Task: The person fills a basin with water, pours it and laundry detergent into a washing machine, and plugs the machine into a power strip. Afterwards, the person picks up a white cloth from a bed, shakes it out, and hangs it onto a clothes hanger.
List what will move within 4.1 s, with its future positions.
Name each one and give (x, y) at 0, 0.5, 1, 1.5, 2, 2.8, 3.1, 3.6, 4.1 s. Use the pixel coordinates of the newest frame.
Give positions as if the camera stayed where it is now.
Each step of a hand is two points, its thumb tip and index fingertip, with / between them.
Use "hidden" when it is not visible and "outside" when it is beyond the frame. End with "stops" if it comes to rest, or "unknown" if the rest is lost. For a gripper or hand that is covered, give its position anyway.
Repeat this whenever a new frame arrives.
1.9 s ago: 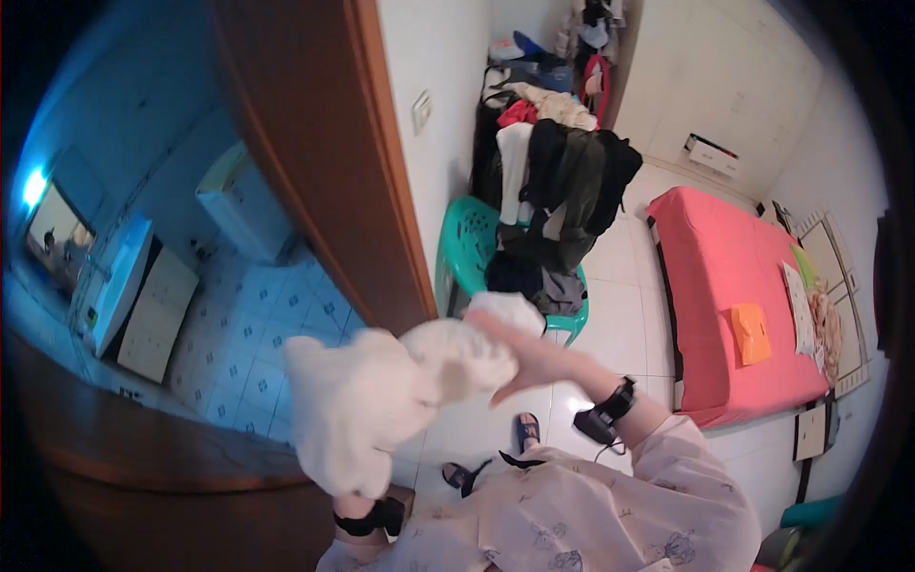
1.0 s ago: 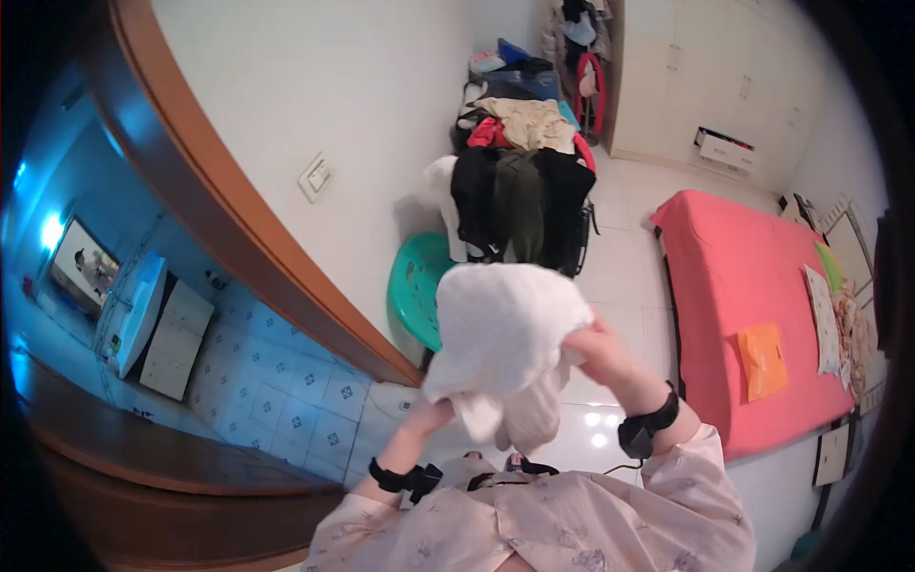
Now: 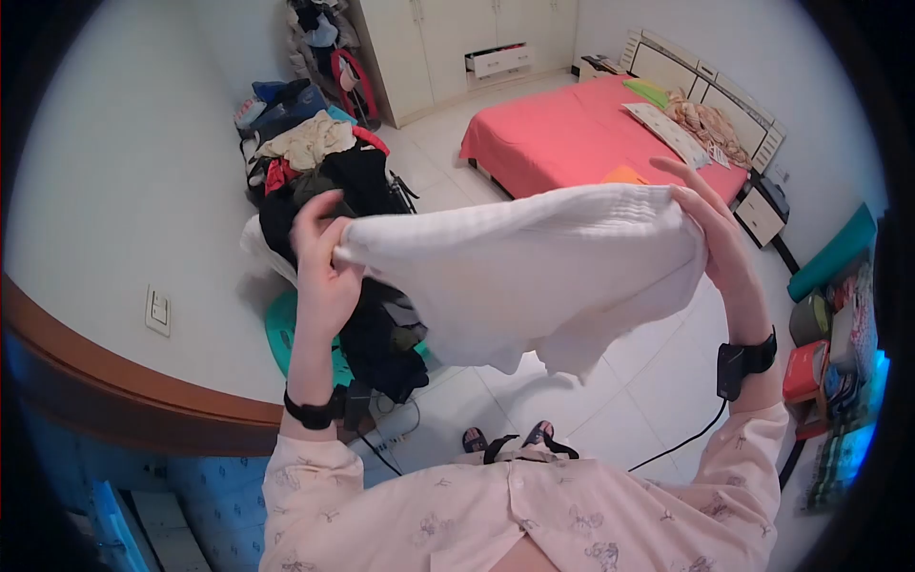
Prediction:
white garment: (529, 272) (639, 303) (716, 256) (684, 296) (683, 285) (690, 326) (687, 301) (716, 354) (792, 448)
left hand: (367, 251)/(370, 227) (643, 224)/(644, 197) (594, 327)/(588, 316) (478, 324)/(475, 324) (434, 261)/(444, 252) (707, 273)/(705, 235) (652, 339)/(648, 318) (716, 349)/(719, 338) (695, 400)/(693, 396)
right hand: (683, 191)/(660, 182) (667, 280)/(661, 219) (815, 153)/(805, 133) (844, 180)/(834, 168) unknown

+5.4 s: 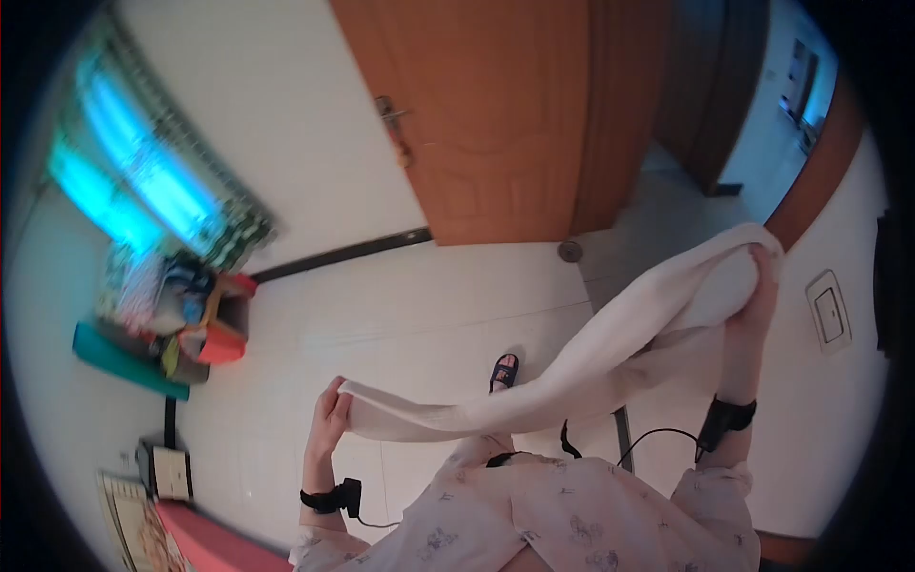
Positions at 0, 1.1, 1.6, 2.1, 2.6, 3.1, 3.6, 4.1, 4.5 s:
white garment: (586, 372) (708, 89) (752, 115) (765, 151) (775, 128) (826, 156) (842, 174) (849, 165) (854, 169)
left hand: (345, 396)/(352, 395) (659, 5)/(662, 8) (715, 34)/(715, 36) (748, 67)/(743, 66) (793, 119)/(792, 118) (811, 159)/(815, 161) (837, 163)/(839, 158) (833, 162)/(833, 163) (827, 166)/(827, 166)
right hand: (760, 248)/(749, 236) (814, 190)/(823, 199) (867, 206)/(871, 227) (861, 251)/(864, 256) (789, 124)/(794, 134) (836, 139)/(833, 144) (841, 162)/(843, 167) (856, 151)/(859, 151) unknown

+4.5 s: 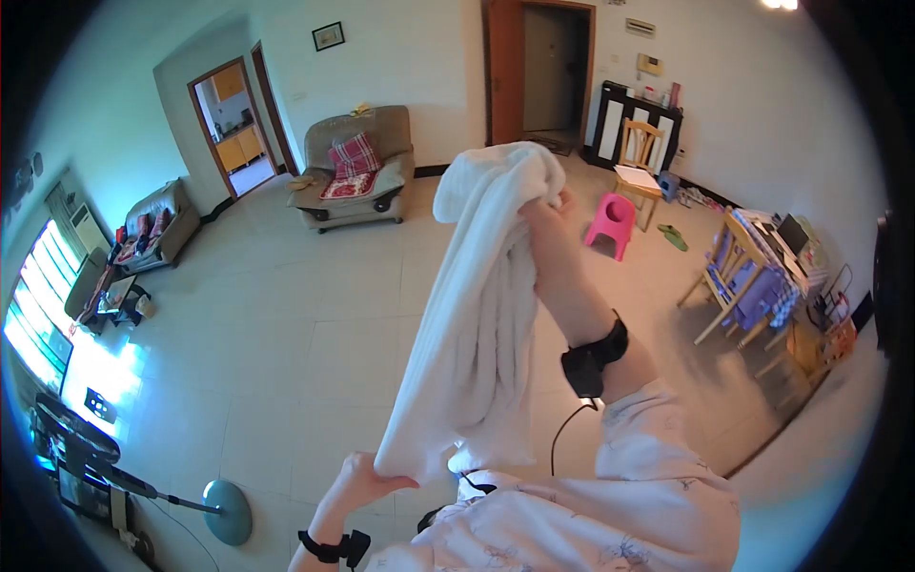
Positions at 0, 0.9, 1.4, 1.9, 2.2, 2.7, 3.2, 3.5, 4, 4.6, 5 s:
white garment: (472, 315) (348, 173) (322, 179) (305, 175) (284, 170) (253, 170) (221, 157) (225, 166) (213, 183) (222, 173) (222, 173)
left hand: (402, 474)/(394, 460) (250, 290)/(253, 296) (208, 276)/(210, 276) (186, 228)/(190, 228) (173, 226)/(177, 224) (167, 191)/(167, 189) (223, 149)/(221, 144) (219, 160)/(222, 161) (182, 165)/(187, 162) (178, 185)/(178, 181) (181, 193)/(180, 191)
right hand: (501, 195)/(508, 170) (425, 73)/(426, 74) (414, 99)/(420, 98) (359, 122)/(366, 124) (371, 114)/(378, 110) (331, 78)/(336, 81) (225, 140)/(221, 138) (224, 152)/(225, 145) (252, 187)/(257, 188) (278, 125)/(276, 122) (278, 113)/(279, 114)

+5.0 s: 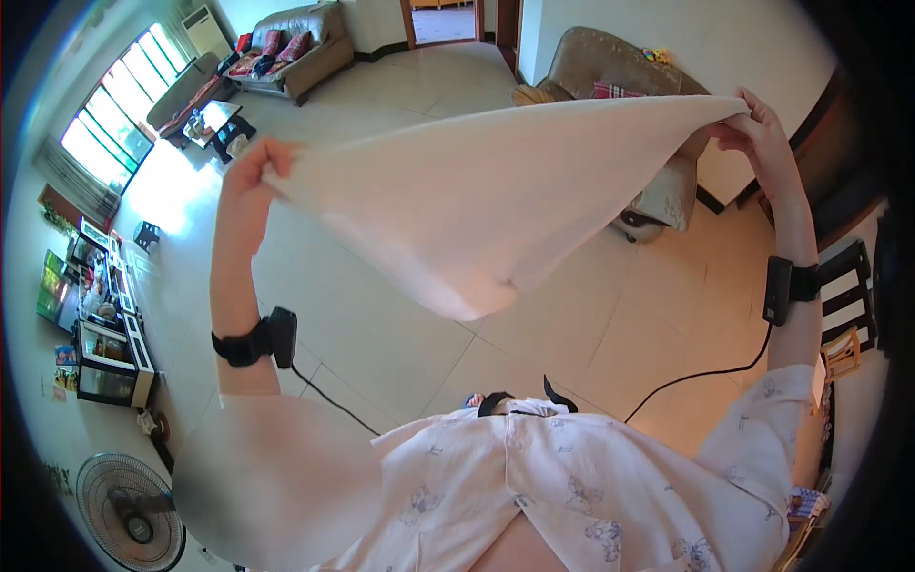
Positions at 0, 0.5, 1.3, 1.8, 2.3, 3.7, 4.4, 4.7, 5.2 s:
white garment: (479, 193) (304, 125) (228, 196) (185, 165) (146, 170) (118, 160) (108, 167) (104, 175) (97, 184)
left hand: (284, 179)/(279, 175) (303, 269)/(305, 247) (206, 215)/(204, 219) (175, 191)/(173, 193) (135, 178)/(133, 182) (116, 161)/(116, 163) (106, 168)/(106, 170) (102, 176)/(102, 178) (96, 184)/(96, 187)
right hand: (725, 108)/(720, 110) outside (277, 151)/(269, 165) (197, 126)/(197, 132) (160, 140)/(160, 143) (125, 146)/(125, 146) (115, 153)/(116, 154) (113, 160)/(113, 161) (108, 171)/(108, 172)

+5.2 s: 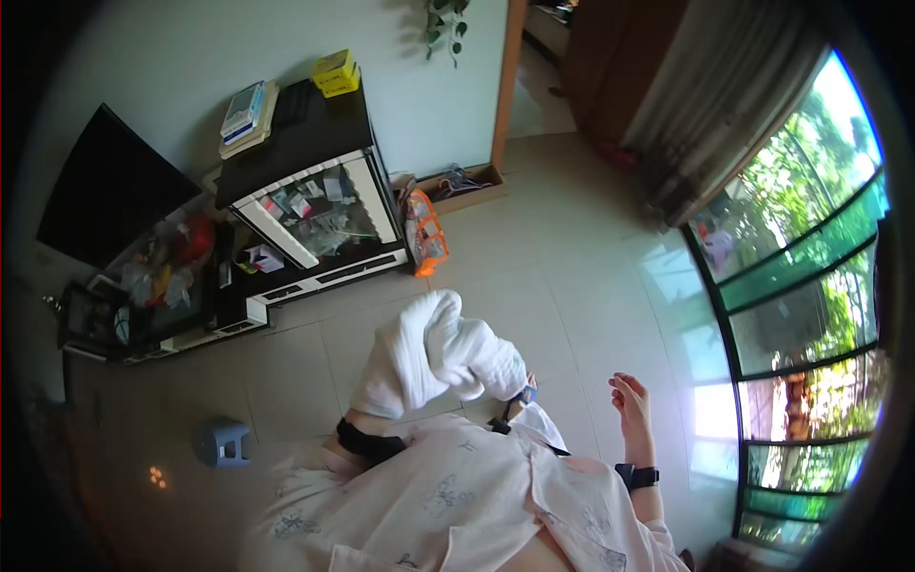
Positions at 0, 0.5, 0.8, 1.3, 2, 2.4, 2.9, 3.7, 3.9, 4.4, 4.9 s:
white garment: (433, 355) (506, 243) (494, 230) (504, 259) (517, 247) (542, 224) (689, 225) (812, 314) (819, 333) (850, 365) (860, 389)
pink wire clothes hanger: hidden hidden hidden (454, 189) (459, 153) (489, 162) (678, 168) (835, 380) (833, 401) (854, 426) hidden
left hand: (423, 353)/(422, 340) (476, 235)/(469, 238) (472, 214)/(467, 220) (490, 237)/(489, 245) (495, 230)/(494, 238) (536, 220)/(528, 232) (712, 279)/(699, 299) (818, 304)/(813, 320) (834, 313)/(831, 327) (861, 325)/(861, 340) (866, 388)/(864, 393)
right hand: (618, 379)/(615, 376) (572, 195)/(571, 198) (506, 177)/(505, 180) (470, 189)/(465, 190) (478, 149)/(476, 150) (490, 154)/(490, 161) (659, 153)/(666, 185) (820, 367)/(823, 370) (821, 393)/(821, 393) (847, 433)/(848, 431) unknown

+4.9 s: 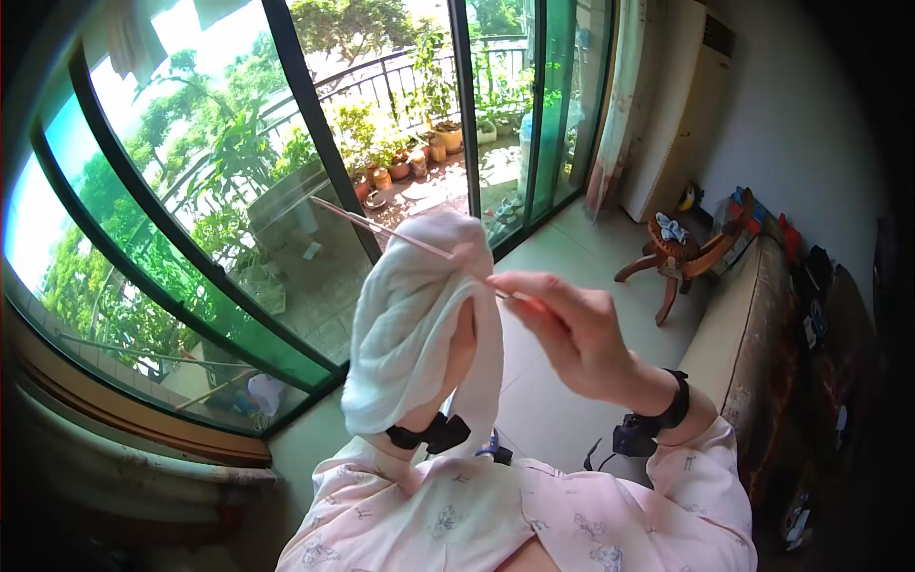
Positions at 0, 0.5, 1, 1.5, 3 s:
white garment: (422, 322) (496, 173) (530, 158) (486, 126) (427, 117)
pink wire clothes hanger: (443, 257) (480, 174) (507, 133) (483, 88) (433, 141)
left hand: (416, 299)/(426, 252) (536, 158)/(514, 139) (559, 151)/(538, 133) (470, 161)/(436, 141) (437, 131)/(431, 124)
right hand: (517, 308)/(501, 285) (566, 197)/(549, 156) (552, 133)/(539, 120) (501, 84)/(499, 97) (462, 123)/(458, 125)

